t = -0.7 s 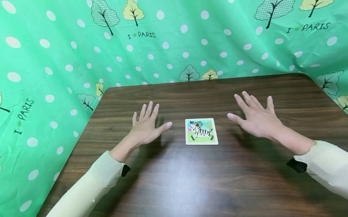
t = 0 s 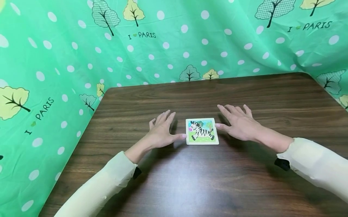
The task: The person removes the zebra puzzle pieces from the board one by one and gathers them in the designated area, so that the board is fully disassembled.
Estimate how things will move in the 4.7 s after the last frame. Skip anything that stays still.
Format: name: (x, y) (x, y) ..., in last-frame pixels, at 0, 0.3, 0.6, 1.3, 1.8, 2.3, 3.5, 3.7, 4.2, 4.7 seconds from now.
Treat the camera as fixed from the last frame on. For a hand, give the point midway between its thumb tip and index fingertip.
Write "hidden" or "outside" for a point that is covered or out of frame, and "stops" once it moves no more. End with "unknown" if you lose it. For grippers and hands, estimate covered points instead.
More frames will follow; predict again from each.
left hand: (185, 124) (191, 127) (194, 130) (197, 132) stops
right hand: (223, 115) (220, 120) (217, 126) (214, 129) (213, 128) (212, 127) (218, 129) (219, 131) (217, 129) (215, 126)

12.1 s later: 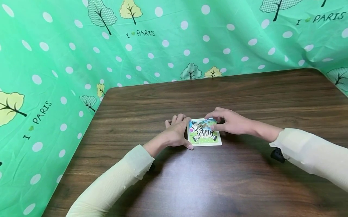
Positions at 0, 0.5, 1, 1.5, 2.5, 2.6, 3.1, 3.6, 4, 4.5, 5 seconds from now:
sky and tree corner puzzle piece: (212, 122) (214, 119) (230, 116) stops
blue and green edge puzzle piece: (203, 124) (203, 124) (203, 124) (203, 124) (206, 124) (209, 124) (235, 113) (253, 113) stops
right hand: (214, 125) (216, 121) (232, 118) (217, 121) (211, 127) (214, 126) (239, 115) (257, 115) (257, 114) (227, 117) (203, 127)

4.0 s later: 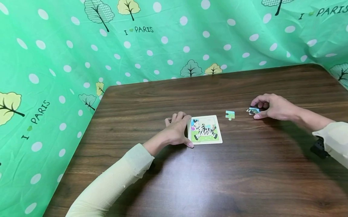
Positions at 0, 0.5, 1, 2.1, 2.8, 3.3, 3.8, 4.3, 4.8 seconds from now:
blue zebra-head corner puzzle piece: (195, 122) (195, 122) (195, 122) (194, 122) (194, 122) (193, 122) (197, 120) (229, 111) (278, 108)
right hand: (259, 111) (227, 115) (203, 125) (201, 126) (200, 125) (200, 124) (205, 122) (239, 110) (288, 106)

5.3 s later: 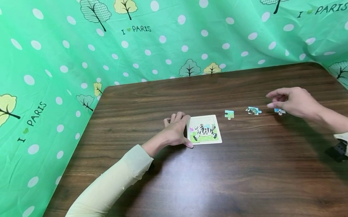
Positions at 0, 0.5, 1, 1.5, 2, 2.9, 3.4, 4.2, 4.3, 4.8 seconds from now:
zebra-tail edge puzzle piece: (213, 128) (213, 128) (213, 128) (211, 127) (211, 127) (216, 123) (240, 123) (243, 123) stops
right hand: (275, 102) (219, 126) (215, 131) (214, 130) (214, 130) (220, 124) (243, 124) (237, 120) (229, 121) (206, 129)

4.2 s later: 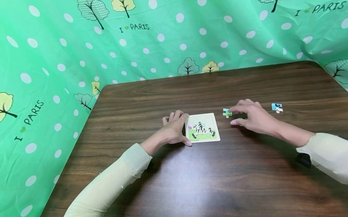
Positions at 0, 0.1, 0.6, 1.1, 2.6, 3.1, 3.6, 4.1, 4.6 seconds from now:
right hand: (235, 119) (227, 120) (204, 128) (204, 128) (206, 127) (206, 127) (204, 132) (203, 129) (204, 128)

